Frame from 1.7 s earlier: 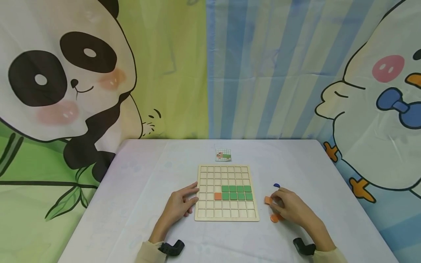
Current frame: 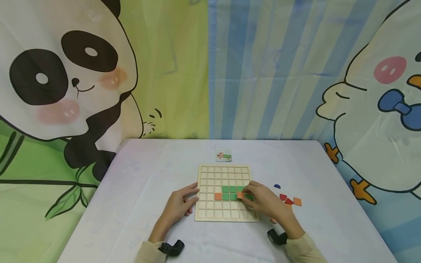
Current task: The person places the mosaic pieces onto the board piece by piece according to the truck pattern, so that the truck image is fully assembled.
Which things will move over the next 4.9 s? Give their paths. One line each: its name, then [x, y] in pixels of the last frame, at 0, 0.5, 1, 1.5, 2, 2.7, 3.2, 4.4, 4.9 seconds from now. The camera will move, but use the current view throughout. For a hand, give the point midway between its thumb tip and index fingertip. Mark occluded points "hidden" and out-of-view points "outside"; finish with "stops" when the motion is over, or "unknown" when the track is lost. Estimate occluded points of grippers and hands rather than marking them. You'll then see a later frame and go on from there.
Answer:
orange square tile: [240, 196] [230, 197] [220, 197] [214, 197] [211, 196] stops
left hand: [197, 196] [197, 196] [197, 196] [197, 196] [197, 195] [197, 195] [197, 194] [197, 187] [197, 187]
right hand: [241, 199] [230, 200] [221, 200] [214, 198] [211, 198] [214, 197] [235, 199] [298, 204] [299, 204]

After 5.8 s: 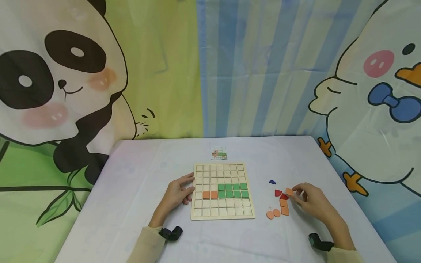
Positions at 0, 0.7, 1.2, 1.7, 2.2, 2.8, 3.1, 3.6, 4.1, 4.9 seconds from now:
orange square tile: [289, 192] [257, 191] [237, 191] [221, 195] [209, 195] [203, 194] [201, 195] stops
right hand: [291, 196] [259, 194] [238, 195] [222, 198] [210, 198] [204, 196] [202, 197] [200, 196] [199, 197] [229, 196]

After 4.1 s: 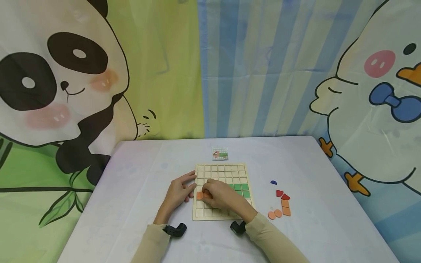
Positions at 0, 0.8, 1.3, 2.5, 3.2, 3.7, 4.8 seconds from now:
orange square tile: [286, 212] [286, 212] [286, 212] [286, 212] [287, 212] [287, 211] [268, 202]
right hand: [201, 197] [230, 196] [254, 197] [287, 215] [288, 217] [289, 217] [269, 205]

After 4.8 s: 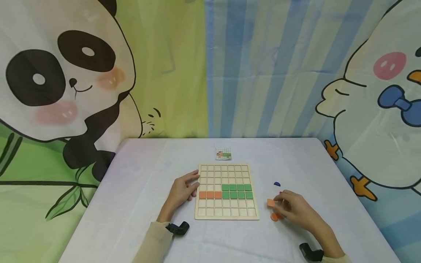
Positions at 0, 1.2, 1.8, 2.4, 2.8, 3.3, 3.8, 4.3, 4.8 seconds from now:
orange square tile: [271, 203] [244, 195] [234, 192] [228, 190] [224, 188] [221, 188] [220, 188] stops
right hand: [272, 207] [246, 198] [234, 195] [229, 193] [225, 192] [223, 191] [221, 191] stops

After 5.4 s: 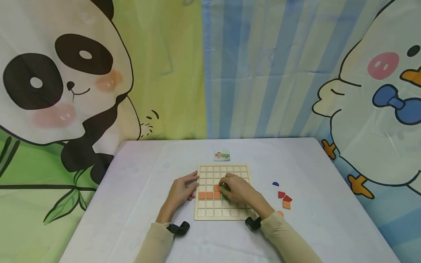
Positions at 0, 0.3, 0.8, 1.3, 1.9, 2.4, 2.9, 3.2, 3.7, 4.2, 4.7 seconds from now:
orange square tile: [287, 205] [287, 205] [287, 205] [287, 205] [287, 205] [287, 205] [287, 205] [287, 205] [287, 205] [286, 203] [276, 199]
right hand: [218, 190] [221, 190] [244, 190] [270, 198] [286, 208] [287, 209] [289, 210] [290, 210] [290, 210] [288, 208] [278, 203]

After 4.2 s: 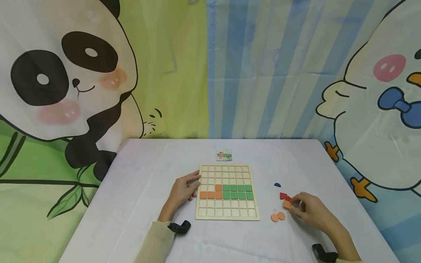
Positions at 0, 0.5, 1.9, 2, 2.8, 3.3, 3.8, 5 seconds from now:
orange square tile: [287, 205] [278, 200] [251, 186] [249, 186] [236, 184] [231, 183] [226, 181] [219, 180]
right hand: [289, 210] [279, 204] [252, 190] [250, 189] [236, 187] [231, 186] [226, 184] [219, 182]

